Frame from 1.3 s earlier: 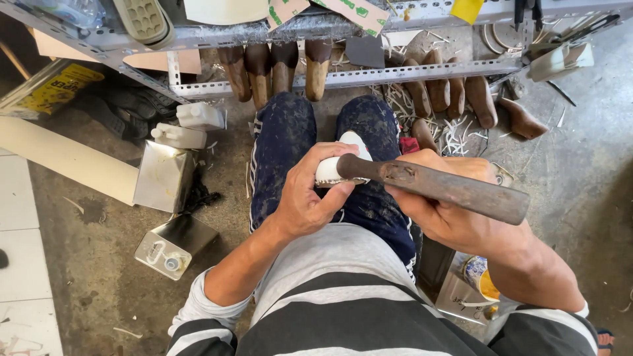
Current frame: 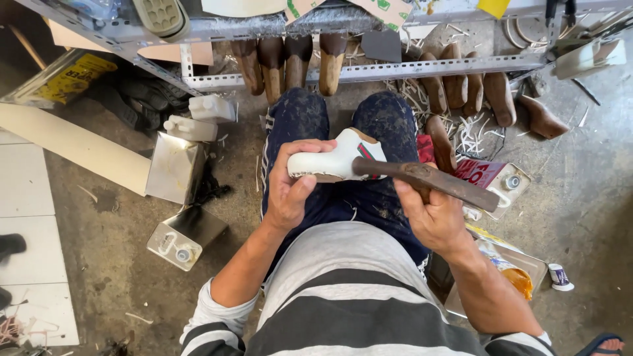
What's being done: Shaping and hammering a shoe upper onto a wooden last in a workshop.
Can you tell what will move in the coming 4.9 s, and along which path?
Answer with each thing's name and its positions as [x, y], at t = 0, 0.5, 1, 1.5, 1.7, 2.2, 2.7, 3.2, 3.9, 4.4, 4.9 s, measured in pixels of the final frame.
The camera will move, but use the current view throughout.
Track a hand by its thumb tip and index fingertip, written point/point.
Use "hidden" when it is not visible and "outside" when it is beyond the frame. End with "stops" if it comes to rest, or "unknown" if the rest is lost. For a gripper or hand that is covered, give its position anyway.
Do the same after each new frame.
white shoe upper on wooden last: [336, 158] [344, 151] [348, 149] [340, 147] [338, 147] [342, 146] [344, 150] [348, 159] [350, 149] stops
cobbler's hammer: [420, 180] [479, 168] [375, 154] [386, 148] [412, 149] [437, 162] [462, 156] [475, 172] [476, 171] [447, 166] [468, 158]
left hand: [313, 177]/[318, 152] [304, 145]/[298, 123] [310, 142]/[306, 130] [305, 141]/[300, 129] [305, 140]/[301, 127] [303, 138]/[299, 126] [304, 141]/[301, 130] [369, 184]/[377, 129] [404, 155]/[378, 101] [403, 154]/[376, 99] [408, 156]/[378, 99]
right hand: [398, 180]/[402, 197] [459, 164]/[444, 192] [353, 144]/[359, 143] [362, 153]/[370, 145] [391, 148]/[395, 145] [414, 157]/[424, 155] [434, 155]/[433, 164] [460, 171]/[450, 181] [452, 168]/[438, 177] [425, 165]/[431, 157] [446, 157]/[437, 182]

